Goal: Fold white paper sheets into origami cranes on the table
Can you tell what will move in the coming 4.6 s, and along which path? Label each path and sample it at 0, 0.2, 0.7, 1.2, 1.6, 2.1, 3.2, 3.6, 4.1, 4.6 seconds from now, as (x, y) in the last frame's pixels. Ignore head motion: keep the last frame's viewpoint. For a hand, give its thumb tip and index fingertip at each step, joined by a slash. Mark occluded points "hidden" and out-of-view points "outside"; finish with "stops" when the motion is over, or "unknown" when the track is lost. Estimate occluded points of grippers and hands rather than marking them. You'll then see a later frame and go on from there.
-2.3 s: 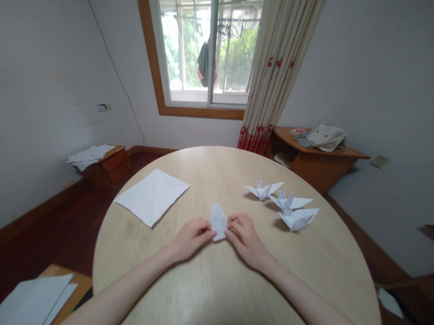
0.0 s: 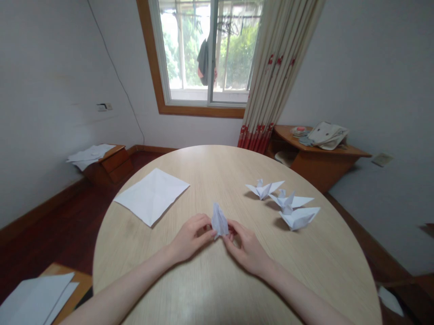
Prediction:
white origami crane: (219, 223) (220, 223) (220, 225) (221, 225) (218, 233) stops
left hand: (217, 230)/(216, 232) (217, 231)/(219, 230) (218, 231)/(222, 231) (215, 229)/(217, 212) (217, 231)/(216, 233) (213, 226)/(211, 237) (214, 232)/(220, 235) (215, 233)/(221, 235) (217, 234)/(221, 236) (214, 229)/(215, 233)
right hand: (225, 236)/(220, 228) (226, 235)/(221, 226) (225, 233)/(220, 231) (224, 235)/(221, 226) (224, 233)/(224, 241) (222, 237)/(220, 234) (220, 245)/(217, 234) (224, 237)/(218, 235) (224, 235)/(220, 239) (225, 233)/(227, 243)

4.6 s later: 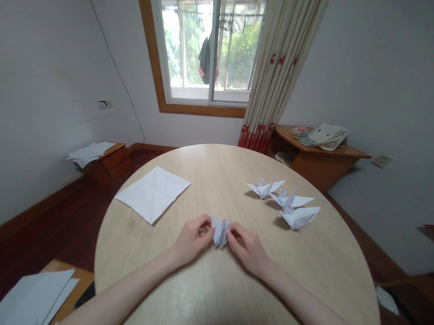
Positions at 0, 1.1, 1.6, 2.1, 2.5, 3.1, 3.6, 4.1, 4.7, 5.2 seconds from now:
white origami crane: (221, 233) (222, 233) (222, 219) (222, 213) (222, 218) (222, 223) (224, 220) (222, 226) stops
left hand: (215, 227)/(216, 231) (216, 220)/(205, 227) (207, 209)/(205, 217) (202, 206)/(200, 214) (202, 211)/(199, 225) (205, 215)/(205, 231) (204, 211)/(200, 236) (209, 220)/(215, 207) (211, 224)/(219, 217) (209, 223)/(215, 225)
right hand: (227, 231)/(228, 241) (231, 223)/(230, 232) (238, 213)/(239, 221) (244, 207)/(242, 214) (241, 210)/(241, 214) (233, 224)/(233, 217) (236, 220)/(233, 220) (236, 221)/(232, 224) (234, 223)/(232, 227) (233, 223)/(232, 228)

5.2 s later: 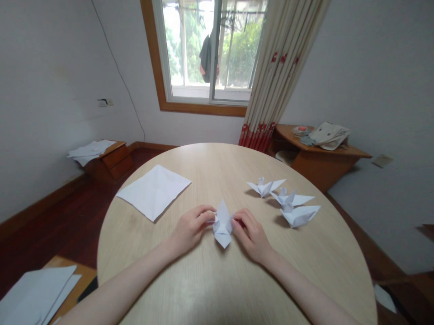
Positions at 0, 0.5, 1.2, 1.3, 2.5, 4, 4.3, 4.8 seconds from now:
white origami crane: (222, 226) (222, 230) (224, 246) (226, 247) (266, 201) stops
left hand: (210, 221)/(216, 222) (215, 223)/(214, 219) (221, 233)/(219, 239) (222, 234)/(224, 240) (242, 197)/(243, 204) (235, 187)/(232, 189) (190, 182)/(190, 178) (159, 196)/(156, 185)
right hand: (234, 221)/(232, 226) (234, 225)/(231, 228) (251, 231)/(239, 232) (253, 220)/(244, 212) (295, 187)/(290, 186) (273, 183)/(268, 185) (221, 188)/(216, 185) (180, 199)/(174, 192)

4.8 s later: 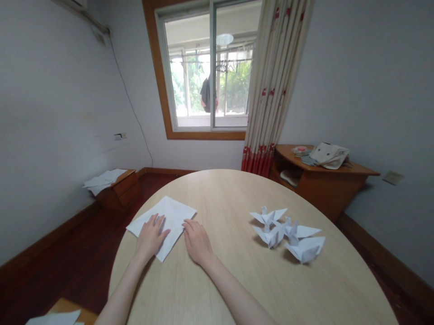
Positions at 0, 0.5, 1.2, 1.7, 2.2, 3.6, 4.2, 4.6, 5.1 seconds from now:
square white paper sheet: (162, 225) (172, 237) (210, 274) (218, 279) (222, 278) (222, 269) (224, 269) (228, 276) (224, 268)
left hand: (167, 229)/(164, 217) (182, 241)/(179, 224) (209, 305)/(211, 263) outside/(217, 266) outside/(220, 272) (197, 280)/(206, 277) (197, 269)/(187, 234) (203, 264)/(186, 229) (231, 294)/(222, 249)
right hand: (187, 232)/(181, 225) (186, 244)/(188, 233) (235, 286)/(220, 266) (254, 286)/(227, 271) (261, 287)/(230, 269) outside/(234, 275) (255, 287)/(249, 267) (259, 264)/(260, 248) (249, 258)/(245, 239)

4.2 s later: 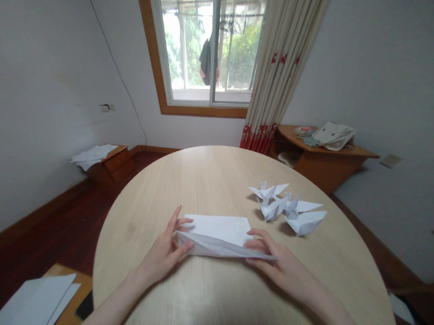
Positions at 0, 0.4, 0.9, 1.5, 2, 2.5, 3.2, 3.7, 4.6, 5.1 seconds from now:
square white paper sheet: (218, 240) (222, 247) (218, 239) (218, 235) (219, 232) (219, 231) stops
left hand: (190, 239)/(179, 205) (196, 235)/(177, 201) (224, 263)/(217, 221) (222, 251)/(222, 219) (218, 242)/(219, 221) (217, 246)/(219, 223) (212, 247)/(218, 222) (200, 247)/(211, 221) (188, 249)/(198, 215) (189, 250)/(196, 207)
right hand: (249, 256)/(245, 238) (255, 235)/(256, 221) (246, 230)/(242, 212) (230, 241)/(223, 222) (223, 244)/(223, 222) (221, 247)/(225, 222) (225, 244)/(222, 221) (232, 247)/(224, 225) (245, 250)/(235, 224) (245, 248)/(232, 225)

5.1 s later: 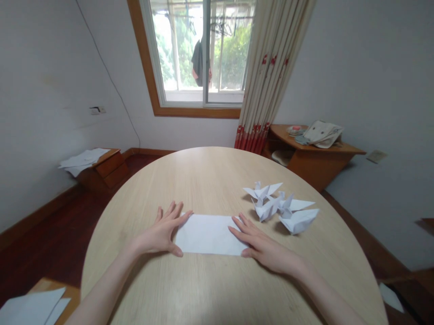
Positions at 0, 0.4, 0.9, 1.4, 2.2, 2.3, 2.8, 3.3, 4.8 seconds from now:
square white paper sheet: (211, 234) (212, 231) (212, 237) (213, 236) (217, 242) (217, 242) (217, 239) (215, 241) (211, 235)
left hand: (185, 256)/(191, 211) (205, 235)/(205, 211) (209, 251)/(205, 213) (207, 253)/(205, 210) (209, 253)/(212, 218) (208, 248)/(211, 216) (204, 229)/(209, 207) (186, 227)/(200, 217) (204, 293)/(215, 233)
right hand: (241, 251)/(228, 228) (239, 247)/(222, 230) (230, 244)/(219, 225) (232, 238)/(224, 215) (234, 235)/(223, 224) (235, 236)/(225, 226) (244, 254)/(229, 228) (227, 281)/(205, 252) (228, 283)/(215, 251)

